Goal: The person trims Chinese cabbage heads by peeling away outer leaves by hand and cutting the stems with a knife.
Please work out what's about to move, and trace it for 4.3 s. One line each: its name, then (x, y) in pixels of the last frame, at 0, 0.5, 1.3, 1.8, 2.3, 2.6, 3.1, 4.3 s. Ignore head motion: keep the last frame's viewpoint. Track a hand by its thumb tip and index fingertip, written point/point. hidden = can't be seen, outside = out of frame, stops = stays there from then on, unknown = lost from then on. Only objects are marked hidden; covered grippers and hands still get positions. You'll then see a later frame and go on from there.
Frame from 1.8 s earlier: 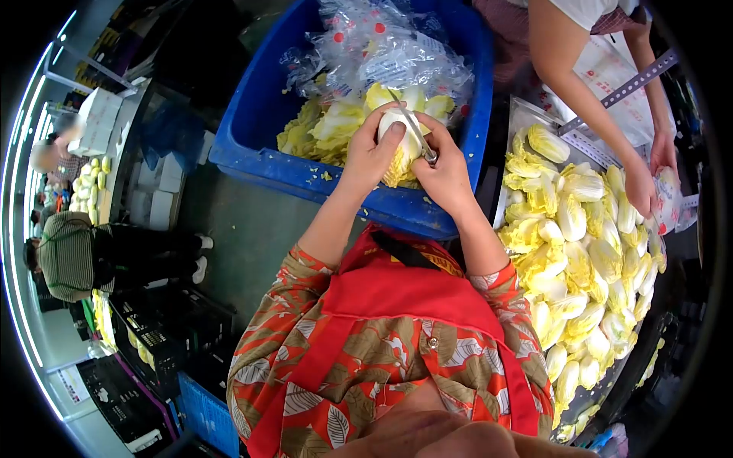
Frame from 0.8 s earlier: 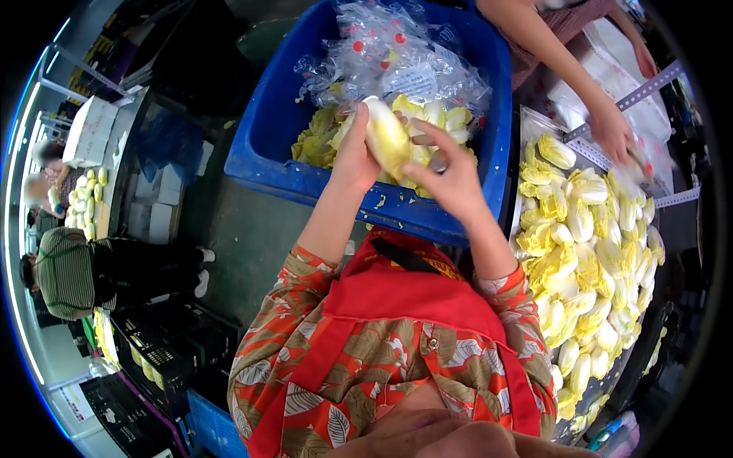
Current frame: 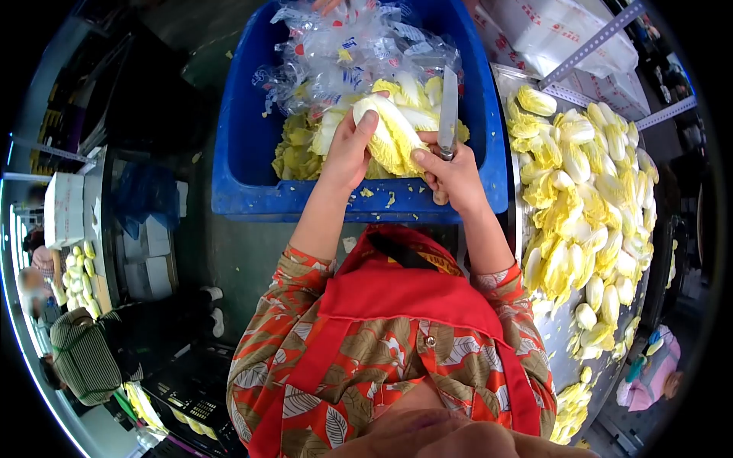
steel knife: (448, 120) (412, 167) (497, 211) (519, 182) (546, 293) (542, 333) (559, 448) (420, 296)
small Chinese cabbage head: (389, 135) (416, 144) (451, 222) (423, 210) (537, 277) (533, 324) (545, 426) hidden
outer cabbage leaf: hidden hidden (483, 222) (472, 175) hidden hidden hidden hidden
left hand: (372, 111)/(382, 97) (404, 113)/(418, 111) (464, 235)/(473, 198) (447, 210)/(435, 172) (541, 289)/(546, 262) (536, 332)/(544, 304) (450, 272)/(448, 267) (394, 258)/(392, 251)
right hand: (415, 154)/(416, 139) (417, 180)/(432, 140) (495, 228)/(489, 208) (487, 209)/(491, 181) (529, 299)/(544, 277) (528, 335)/(529, 321) (563, 433)/(561, 432) (413, 306)/(419, 299)

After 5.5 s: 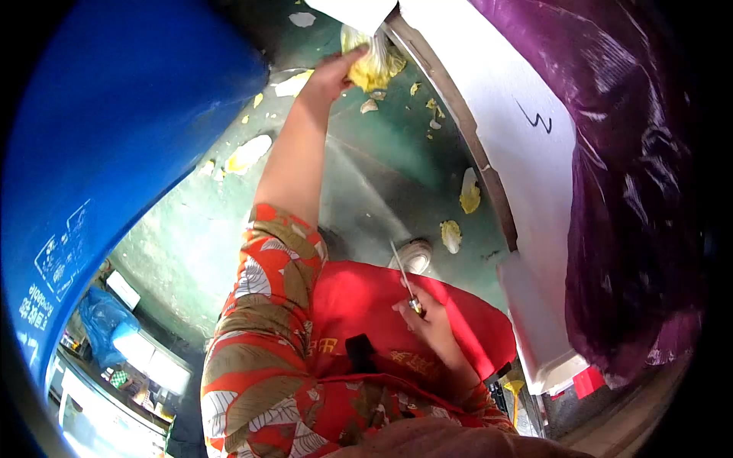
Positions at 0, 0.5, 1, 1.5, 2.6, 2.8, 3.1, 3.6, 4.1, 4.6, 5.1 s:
steel knife: (405, 281) (421, 307) hidden hidden hidden hidden hidden hidden hidden hidden hidden
large Chinese cabbage head: (372, 60) (329, 347) hidden hidden hidden hidden hidden hidden hidden hidden hidden
left hand: (368, 50)/(358, 56) (336, 321)/(348, 255) unknown
right hand: (401, 309)/(405, 282) (374, 346)/(392, 306) outside unknown

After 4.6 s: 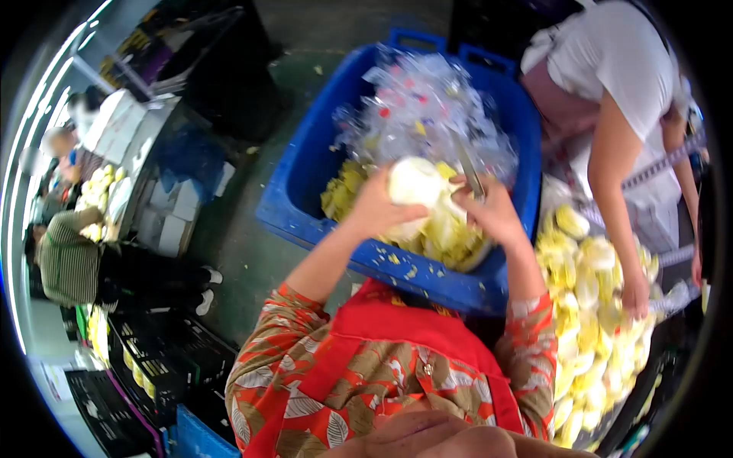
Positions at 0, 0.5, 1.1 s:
steel knife: (470, 172) (454, 158) (483, 263)
large Chinese cabbage head: (413, 195) (403, 192) (483, 239)
left hand: (424, 209)/(408, 166) (381, 149)/(407, 155) (470, 223)/(470, 197)
right hand: (455, 196)/(456, 181) (455, 188)/(458, 164) (470, 282)/(517, 239)

